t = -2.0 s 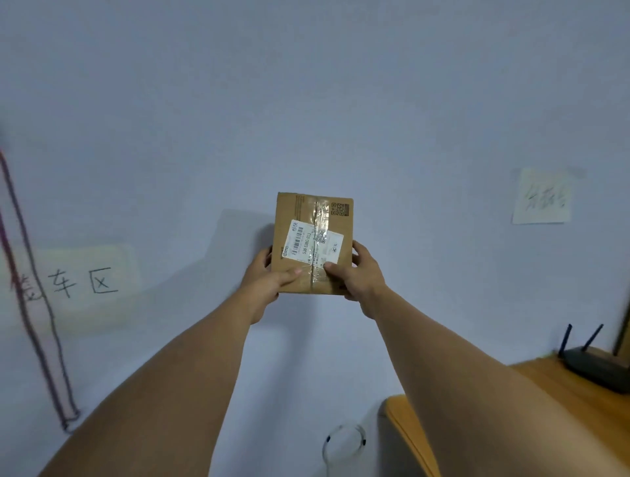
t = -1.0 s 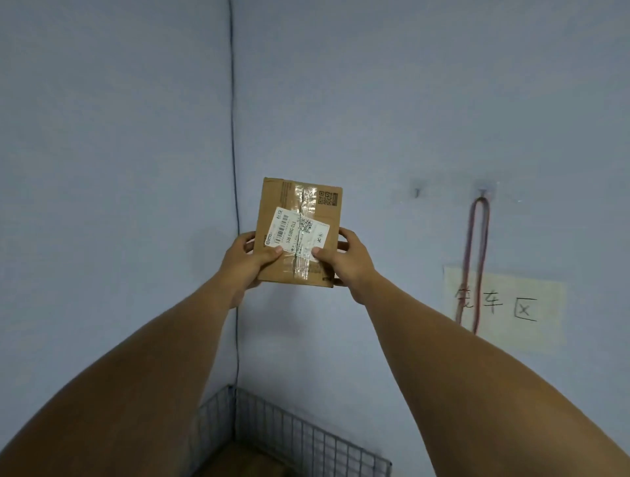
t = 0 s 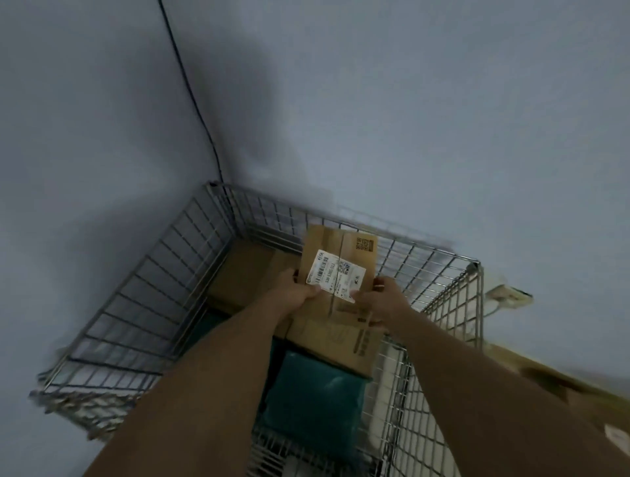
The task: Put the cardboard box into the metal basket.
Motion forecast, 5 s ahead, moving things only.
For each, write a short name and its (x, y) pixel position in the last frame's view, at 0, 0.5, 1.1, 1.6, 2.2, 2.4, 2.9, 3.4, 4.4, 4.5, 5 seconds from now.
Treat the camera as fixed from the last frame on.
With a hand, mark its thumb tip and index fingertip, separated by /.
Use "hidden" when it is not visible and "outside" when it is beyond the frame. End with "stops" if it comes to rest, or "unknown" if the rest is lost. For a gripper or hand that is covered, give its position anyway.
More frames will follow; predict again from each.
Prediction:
small taped cardboard box with white label: (338, 273) (332, 299) stops
left hand: (320, 289)/(310, 278) (318, 305)/(313, 290) (312, 304)/(307, 286) (321, 253)/(314, 241) unknown
right hand: (350, 296)/(368, 284) (338, 324)/(351, 309) (330, 309)/(343, 300) (367, 257)/(376, 248) unknown

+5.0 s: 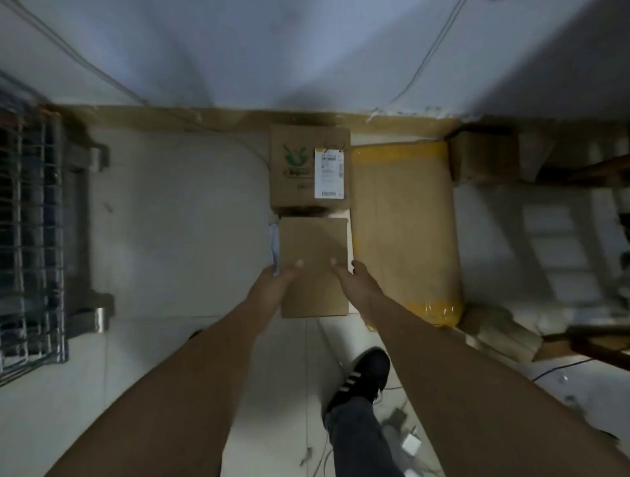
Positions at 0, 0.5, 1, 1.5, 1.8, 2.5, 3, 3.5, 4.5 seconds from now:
plain brown cardboard box: (314, 267) (321, 260) hidden hidden hidden hidden hidden hidden outside
left hand: (303, 266)/(287, 265) (327, 275)/(301, 258) unknown
right hand: (332, 258)/(353, 260) (327, 271)/(343, 254) unknown

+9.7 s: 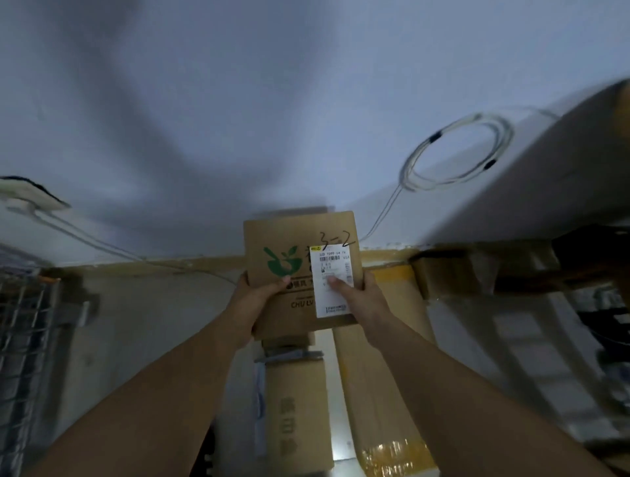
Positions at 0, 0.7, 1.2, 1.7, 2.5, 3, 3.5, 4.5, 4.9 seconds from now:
cardboard box with green logo marked 3-2: (304, 273) hidden hidden hidden hidden hidden outside hidden hidden

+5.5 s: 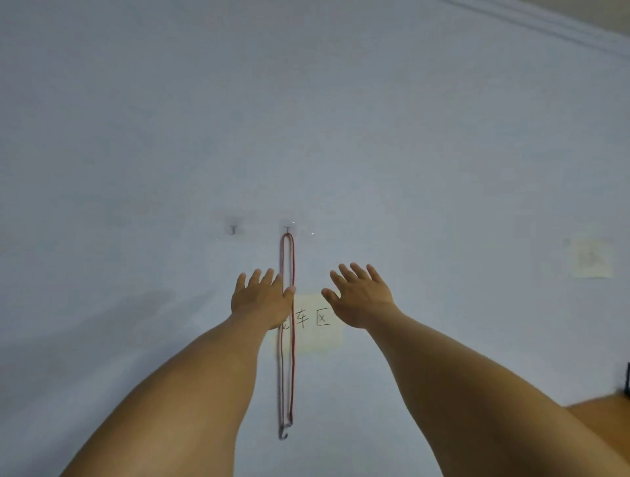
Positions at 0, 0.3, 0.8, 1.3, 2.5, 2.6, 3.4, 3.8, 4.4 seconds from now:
flat cardboard box marked 4-4: hidden hidden hidden outside outside outside outside outside (512, 346)
left hand: (290, 284)/(279, 271) (401, 289)/(382, 275) (447, 310)/(426, 299) (429, 365)/(412, 358) outside outside outside outside (446, 355)/(426, 341)
right hand: (325, 286)/(333, 266) (444, 287)/(444, 269) (496, 311)/(492, 296) (464, 358)/(463, 349) outside outside outside outside (475, 354)/(468, 338)

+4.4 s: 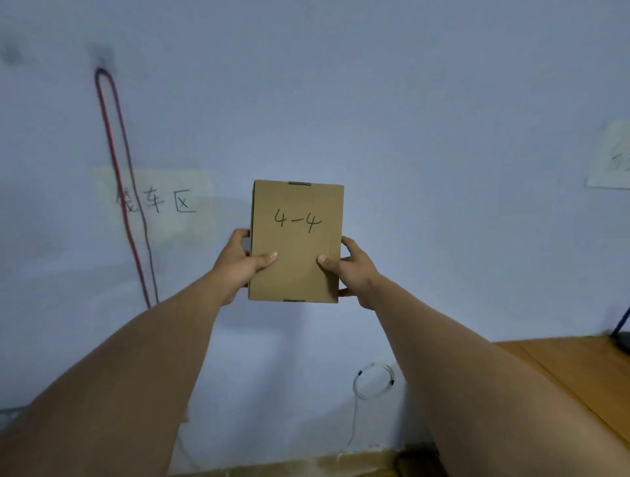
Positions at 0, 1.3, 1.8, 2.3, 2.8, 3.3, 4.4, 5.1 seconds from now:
flat cardboard box marked 4-4: (296, 241) hidden outside outside outside outside outside hidden
right hand: (320, 258)/(333, 238) outside outside outside outside outside (23, 359)/(45, 342) outside

